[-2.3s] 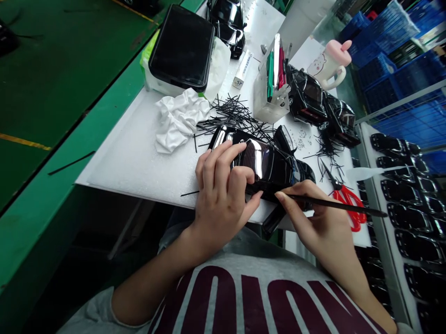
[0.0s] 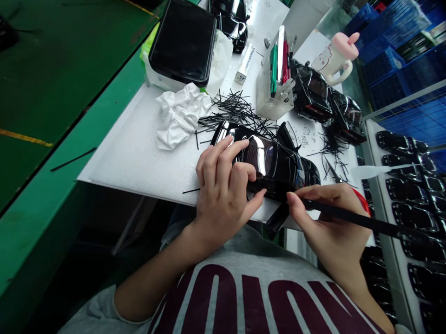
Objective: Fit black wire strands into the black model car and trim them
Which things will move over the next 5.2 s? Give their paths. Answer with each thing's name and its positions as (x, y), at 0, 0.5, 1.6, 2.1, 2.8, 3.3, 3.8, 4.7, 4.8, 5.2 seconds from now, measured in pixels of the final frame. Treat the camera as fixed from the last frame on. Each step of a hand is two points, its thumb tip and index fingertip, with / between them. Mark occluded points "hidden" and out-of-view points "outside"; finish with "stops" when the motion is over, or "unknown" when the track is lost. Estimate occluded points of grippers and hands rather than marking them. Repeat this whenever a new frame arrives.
long flat black file: (352, 218) (351, 217) (350, 214) (341, 212) (356, 212) (349, 211) (336, 197) (327, 214) (324, 215) (321, 222)
left hand: (266, 186)/(256, 184) (267, 186)/(255, 184) (266, 185)/(254, 183) (265, 186)/(254, 183) (268, 186)/(255, 183) (267, 186)/(255, 184) (267, 185)/(255, 183) (257, 185)/(258, 184) stops
right hand: (286, 197)/(301, 203) (284, 201)/(296, 205) (287, 200)/(298, 204) (284, 196)/(295, 209) (294, 199)/(306, 206) (287, 199)/(296, 205) (282, 192)/(293, 201) (292, 195)/(301, 201) (290, 196)/(299, 202) (286, 200)/(293, 207)

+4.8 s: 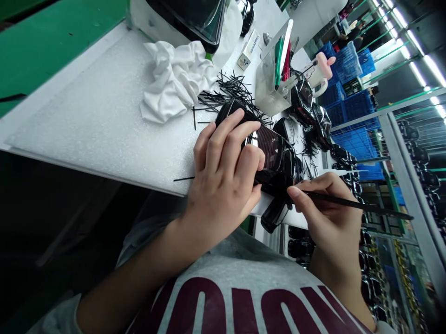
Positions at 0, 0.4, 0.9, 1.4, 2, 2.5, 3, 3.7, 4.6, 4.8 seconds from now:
black model car: (265, 153) (265, 154) (265, 150) (271, 153) (275, 158) (276, 159) (279, 162) (273, 167) (277, 161) (276, 161)
long flat black file: (348, 203) (344, 211) (336, 195) (342, 195) (413, 200) (379, 204) (335, 177) (308, 174) stops
thin metal needle file: hidden hidden hidden hidden hidden hidden hidden (309, 52) (310, 189) (298, 187)
left hand: (259, 178)/(267, 173) (260, 177)/(266, 173) (256, 177)/(260, 170) (257, 178)/(259, 170) (256, 177)/(255, 170) (252, 174)/(257, 171) (251, 174)/(257, 170) (231, 176)/(239, 175) (252, 177)/(252, 173) (252, 177)/(252, 173)
right hand: (287, 190)/(296, 195) (283, 193)/(291, 200) (280, 185)/(284, 195) (288, 182)/(293, 193) (330, 182)/(336, 189) (330, 196)/(345, 201) (324, 176)/(325, 173) (304, 51)/(300, 79) (336, 187)/(328, 203) (322, 187)/(318, 200)

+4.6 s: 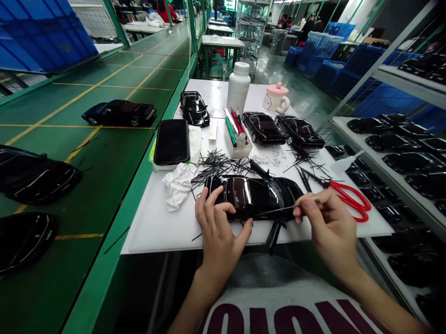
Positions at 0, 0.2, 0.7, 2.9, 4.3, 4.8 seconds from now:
black model car: (254, 197) (254, 197) (255, 197) (260, 197) stops
left hand: (245, 215)/(236, 216) (245, 215)/(236, 216) (246, 215)/(236, 216) (222, 176)/(215, 174) (216, 232)/(205, 206) (227, 202)/(214, 179)
right hand: (303, 199)/(308, 214) (296, 203)/(299, 215) (293, 205)/(298, 216) (295, 241)/(262, 223) (288, 175)/(275, 176) (317, 185)/(298, 183)

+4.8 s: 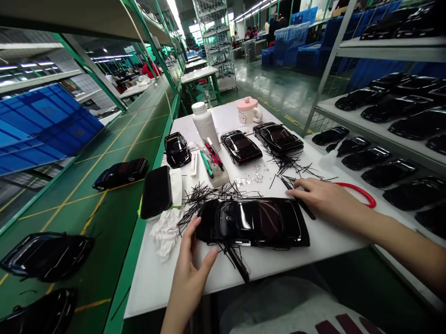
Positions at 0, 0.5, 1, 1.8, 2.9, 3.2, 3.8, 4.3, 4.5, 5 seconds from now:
black model car: (252, 222) (257, 223) (243, 238) (237, 244) (252, 227) (244, 225) (239, 228) stops
long flat black file: (298, 198) (343, 198) (348, 282) (348, 277) (304, 309) (321, 300) (288, 182) (296, 198) stops
black wire strand: hidden hidden hidden hidden hidden hidden (262, 246) (256, 249) (255, 251) (261, 243)
left hand: (211, 243)/(198, 220) (219, 246)/(217, 200) (232, 256)/(216, 205) (246, 261)/(220, 212) (237, 260)/(220, 220) (254, 247)/(265, 239) (251, 246)/(247, 249) (246, 249)/(243, 257) (244, 248)/(240, 256) (254, 242)/(248, 249)
right hand: (309, 193)/(290, 195) (327, 205)/(335, 192) (325, 269)/(310, 266) (319, 257)/(308, 258) (291, 284)/(280, 280) (294, 270)/(285, 272) (293, 193)/(300, 195) (255, 175)/(255, 170) (252, 175)/(252, 170) (249, 175)/(250, 170)

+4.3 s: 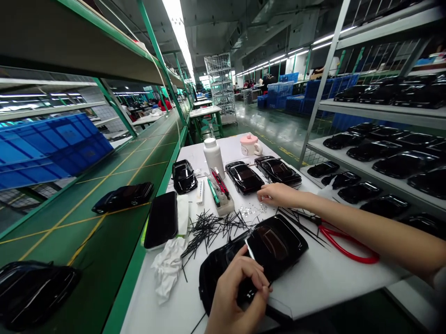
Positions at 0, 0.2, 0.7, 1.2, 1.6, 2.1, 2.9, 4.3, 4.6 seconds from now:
black wire strand: (270, 286) (268, 288) (275, 278) (276, 257) (281, 255) (281, 255) (281, 258) (289, 260) (282, 272)
left hand: (259, 286)/(257, 295) (256, 285)/(254, 294) (268, 277)/(262, 284) (274, 255)/(261, 264) (278, 257)/(268, 266) (278, 257)/(267, 269) (281, 262)/(268, 270) (270, 268)/(270, 277) (271, 270)/(270, 279)
right hand: (260, 204)/(260, 200) (258, 205)/(257, 200) (255, 204)/(255, 199) (272, 232)/(281, 239) (277, 250)/(284, 258) (276, 250)/(283, 258) (284, 257)/(290, 265) (287, 281)/(278, 274) (292, 277)/(281, 281)

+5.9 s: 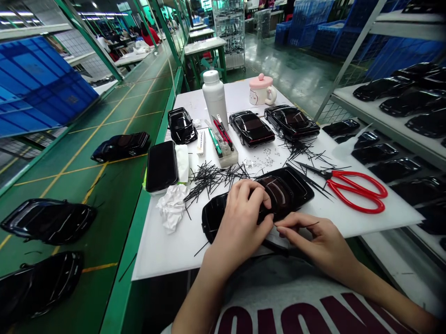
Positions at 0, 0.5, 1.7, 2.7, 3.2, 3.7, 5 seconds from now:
black wire strand: (296, 225) (300, 225) (301, 225) (268, 226) (262, 228) (262, 228) (291, 224)
left hand: (265, 213)/(268, 212) (265, 210)/(267, 213) (268, 211)/(268, 214) (233, 197)/(229, 204) (232, 201)/(229, 208) (232, 202)/(229, 208) (284, 224)/(285, 229)
right hand: (279, 227)/(276, 232) (280, 226)/(277, 231) (286, 227)/(279, 231) (277, 230)/(265, 228) (271, 232)/(262, 231) (277, 234)/(261, 229) (297, 224)/(287, 229)

